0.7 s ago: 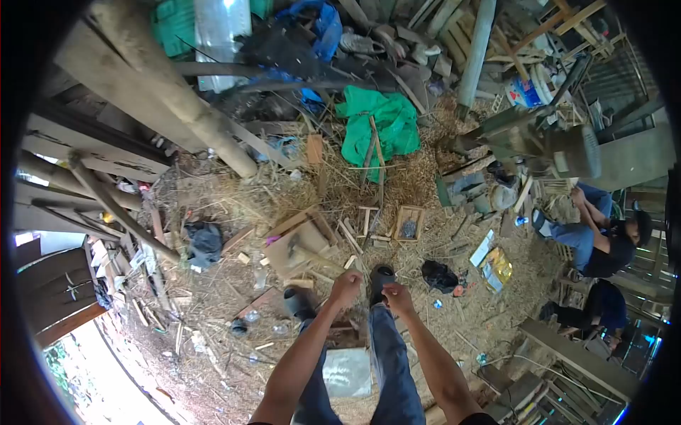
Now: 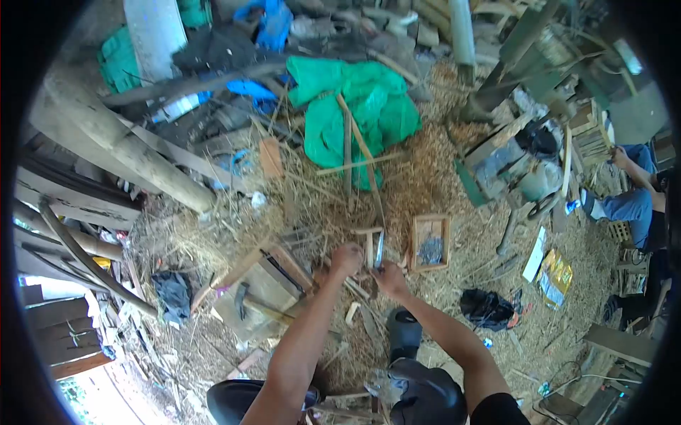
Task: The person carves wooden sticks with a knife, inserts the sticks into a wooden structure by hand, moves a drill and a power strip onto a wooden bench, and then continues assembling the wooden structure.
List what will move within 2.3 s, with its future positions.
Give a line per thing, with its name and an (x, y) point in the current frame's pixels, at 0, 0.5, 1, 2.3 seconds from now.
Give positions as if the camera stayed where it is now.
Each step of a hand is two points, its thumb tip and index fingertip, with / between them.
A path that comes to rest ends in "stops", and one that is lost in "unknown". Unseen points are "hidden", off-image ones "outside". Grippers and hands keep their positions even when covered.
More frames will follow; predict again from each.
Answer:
knife with dark handle: (380, 253) (379, 242) (177, 393) (207, 409)
small I-shaped wooden structure: (369, 249) (340, 237) (181, 362) (226, 393)
left hand: (359, 252)/(361, 253) (320, 250)/(328, 246) (127, 365)/(126, 350) (201, 412)/(189, 393)
right hand: (371, 269)/(378, 271) (363, 266)/(366, 252) (177, 406)/(185, 379) (205, 419)/(204, 402)

